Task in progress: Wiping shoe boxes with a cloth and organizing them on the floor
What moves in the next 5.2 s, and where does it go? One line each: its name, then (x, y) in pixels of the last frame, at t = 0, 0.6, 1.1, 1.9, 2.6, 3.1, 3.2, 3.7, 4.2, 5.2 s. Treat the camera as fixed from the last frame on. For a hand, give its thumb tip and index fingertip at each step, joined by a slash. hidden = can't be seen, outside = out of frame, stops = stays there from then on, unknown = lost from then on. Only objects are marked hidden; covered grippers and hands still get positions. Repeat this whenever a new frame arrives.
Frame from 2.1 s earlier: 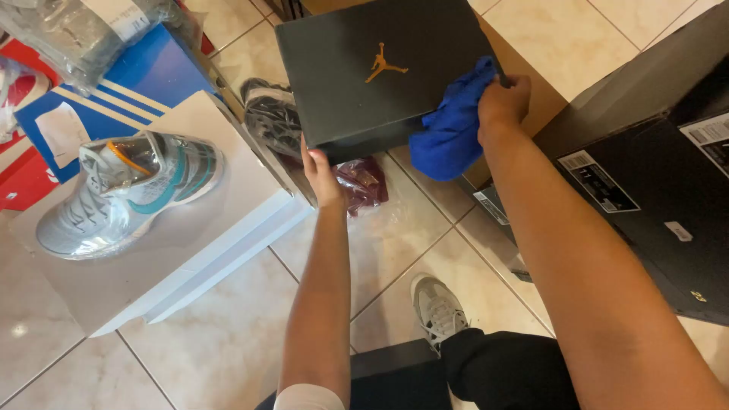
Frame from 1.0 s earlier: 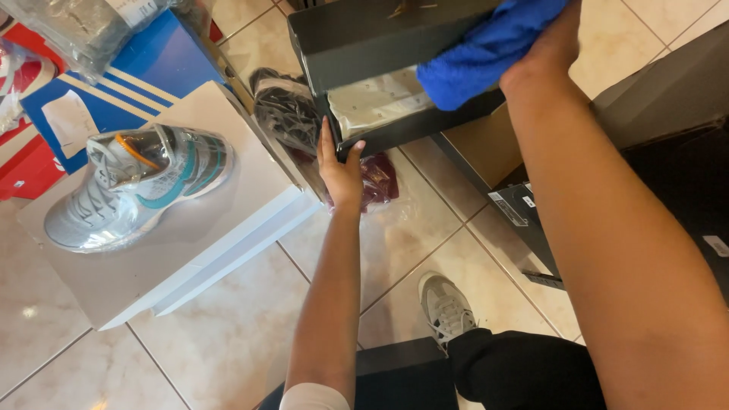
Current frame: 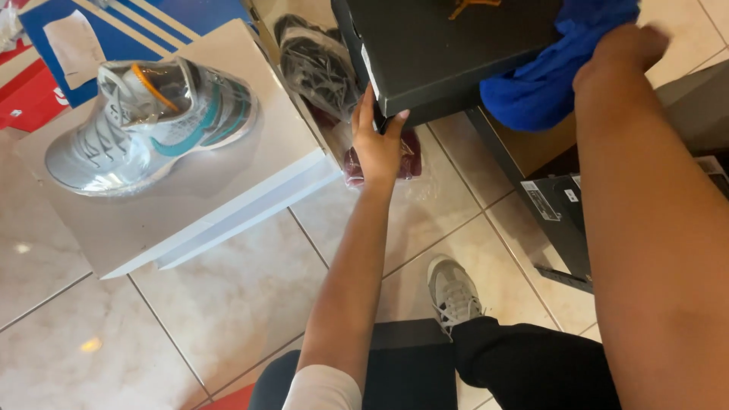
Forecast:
blue cloth: (547, 74) (547, 78) (538, 80) (525, 98) (482, 154) (482, 165) (481, 163) (503, 187) (481, 198) (464, 319)
black Jordan shoe box: (456, 46) (455, 50) (450, 54) (452, 55) (485, 55) (502, 76) (503, 78) (514, 92) (478, 96) (456, 119)
left hand: (406, 116)/(370, 84) (393, 113)/(373, 94) (393, 106)/(366, 90) (375, 113)/(353, 94) (488, 95)/(415, 84) (473, 106)/(450, 101) (476, 96)/(440, 96) (472, 90)/(471, 106) (440, 129)/(433, 135) (427, 140)/(383, 126)
right hand: (653, 36)/(626, 17) (625, 8)/(618, 15) (603, 25)/(595, 33) (601, 50)/(591, 54) (509, 175)/(527, 159) (554, 161)/(544, 149) (556, 164)/(554, 147) (616, 149)/(575, 137) (565, 142)/(550, 130) (454, 305)/(445, 302)

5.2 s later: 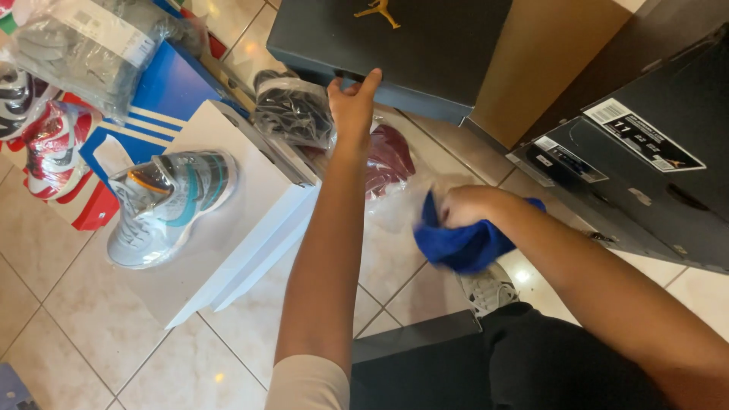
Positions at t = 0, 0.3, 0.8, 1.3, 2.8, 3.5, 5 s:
blue cloth: (465, 239) (419, 168) (418, 145) (409, 86) (446, 204) (412, 163) (340, 205)
black Jordan shoe box: (387, 43) (394, 33) outside outside outside outside hidden
black Jordan shoe box: (412, 362) (412, 362) (412, 362) (412, 362) (412, 362) (412, 362) (260, 272)
left hand: (373, 74)/(342, 77) (388, 73)/(347, 81) (334, 60)/(323, 60) (401, 55)/(366, 50) (439, 27)/(403, 47) (375, 102)/(376, 96) (292, 267)/(283, 266)
right hand: (450, 228)/(445, 229) (438, 86)/(427, 106) (474, 74)/(444, 99) (396, 64)/(403, 12) (415, 185)/(431, 183) (400, 115)/(406, 127) (354, 223)/(340, 195)

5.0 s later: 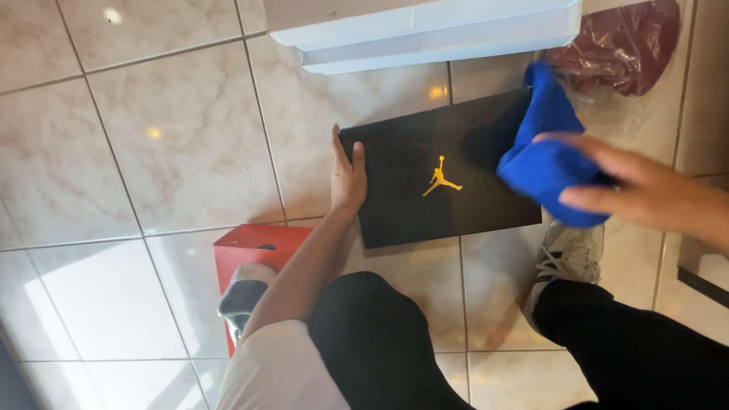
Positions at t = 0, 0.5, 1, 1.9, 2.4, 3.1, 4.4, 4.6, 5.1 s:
blue cloth: (549, 154) (416, 148) (399, 137) (483, 146) (419, 167) (393, 157) (474, 156) (438, 236) (468, 172)
black Jordan shoe box: (442, 173) (445, 174) (439, 183) (429, 175) (438, 172) (439, 161) (421, 160) (424, 150) (420, 147)
left hand: (358, 146)/(335, 129) (363, 145)/(342, 124) (360, 152)/(340, 119) (360, 139)/(344, 117) (353, 139)/(338, 117) (334, 137)/(319, 118) (380, 146)/(365, 128) (380, 142)/(365, 125) (371, 138)/(358, 123)
right hand: (567, 198)/(544, 136) (383, 204)/(372, 160) (372, 148)/(369, 126) (485, 220)/(452, 181) (440, 259)/(407, 221) (394, 252)/(367, 199) (484, 143)/(493, 144) (437, 218)/(461, 212) (457, 154)/(466, 153)

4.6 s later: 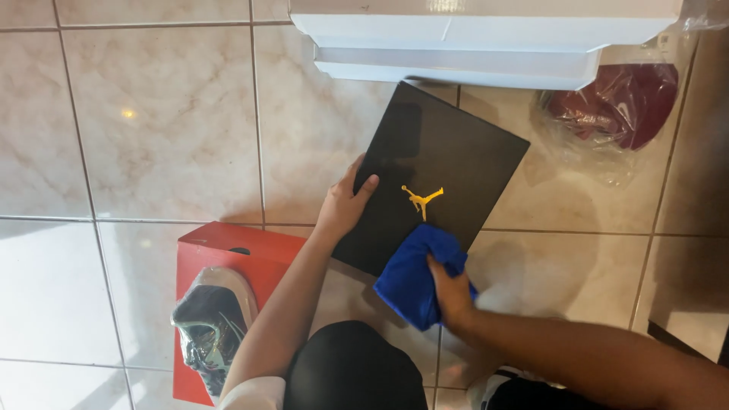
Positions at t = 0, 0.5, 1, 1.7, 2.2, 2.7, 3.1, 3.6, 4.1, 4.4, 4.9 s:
blue cloth: (419, 276) (457, 217) (450, 180) (484, 143) (475, 198) (508, 210) (497, 191) (376, 257) (309, 297) (311, 173) (312, 188)
black Jordan shoe box: (424, 191) (418, 187) (409, 205) (392, 188) (396, 197) (401, 223) (411, 220) (412, 232) (376, 230) (368, 231) (371, 224)
left hand: (378, 174)/(364, 156) (369, 169)/(357, 152) (383, 245)/(315, 199) (408, 249)/(394, 195) (405, 260)/(396, 207) (372, 270)/(396, 242) (366, 234)/(398, 239) (330, 235)/(342, 197) (217, 243)/(198, 192) (224, 243)/(201, 194) (228, 236)/(215, 182)
right hand: (421, 257)/(443, 254) (449, 198)/(456, 198) (419, 166)/(435, 153) (496, 135)/(497, 129) (464, 184)/(472, 173) (488, 197)/(499, 198) (475, 170)/(476, 159) (367, 255)/(347, 219) (314, 367)/(273, 319) (292, 204)/(322, 137) (291, 216)/(262, 182)

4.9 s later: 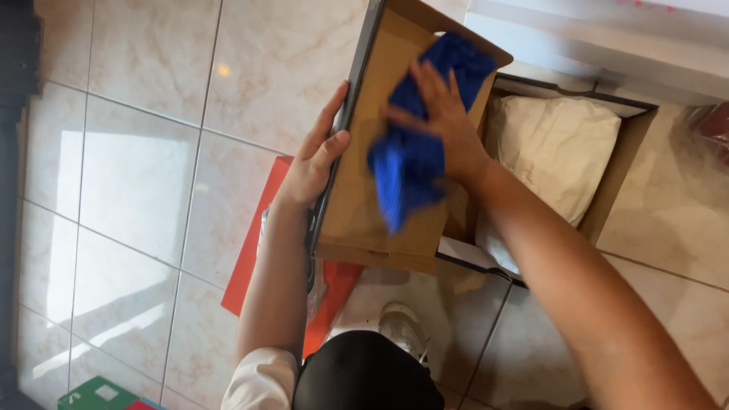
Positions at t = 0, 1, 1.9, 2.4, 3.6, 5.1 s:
blue cloth: (419, 131) (435, 174) (439, 230) outside outside hidden
black Jordan shoe box: (478, 165) (483, 158) (505, 163) (556, 182) (667, 229) hidden
left hand: (346, 138)/(347, 91) (346, 149)/(335, 102) (377, 136)/(367, 72) (494, 201)/(453, 144) (620, 280)/(518, 145) unknown
right hand: (388, 156)/(379, 110) (434, 176)/(407, 152) (440, 250)/(418, 245) (689, 232)/(720, 253) outside/(723, 381) unknown

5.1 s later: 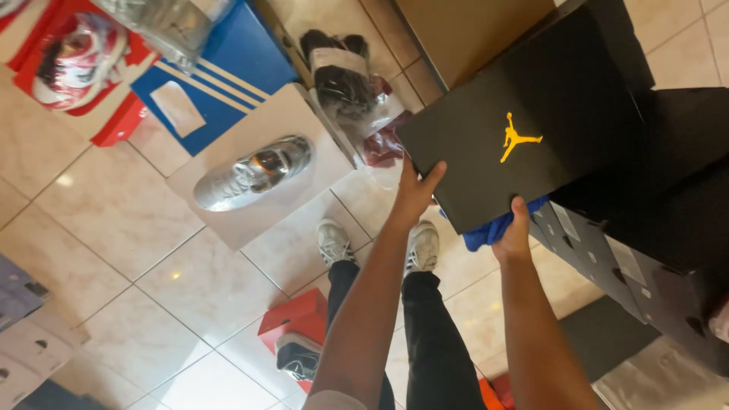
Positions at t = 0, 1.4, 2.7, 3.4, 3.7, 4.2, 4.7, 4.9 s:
blue cloth: (492, 229) (489, 172) (273, 357) (229, 336) (232, 299) (224, 294) (230, 288) (231, 270)
black Jordan shoe box: (518, 134) (630, 101) hidden hidden hidden hidden hidden hidden
black and mint sneaker in plastic wrap: (298, 356) (298, 356) (298, 356) (298, 356) (238, 312) (224, 319) (211, 306) (192, 286)
left hand: (444, 161)/(412, 141) (554, 122)/(516, 100) (283, 365)/(277, 357) (259, 340)/(242, 347) (270, 320)/(242, 328) (250, 326)/(229, 334) (233, 322)/(200, 319) (206, 307)/(169, 296)
right hand: (522, 194)/(507, 183) (562, 161)/(527, 151) (260, 356)/(261, 331) (224, 337)/(215, 328) (258, 306)/(229, 304) (250, 299)/(220, 299) (219, 289)/(203, 264) (217, 274)/(207, 254)

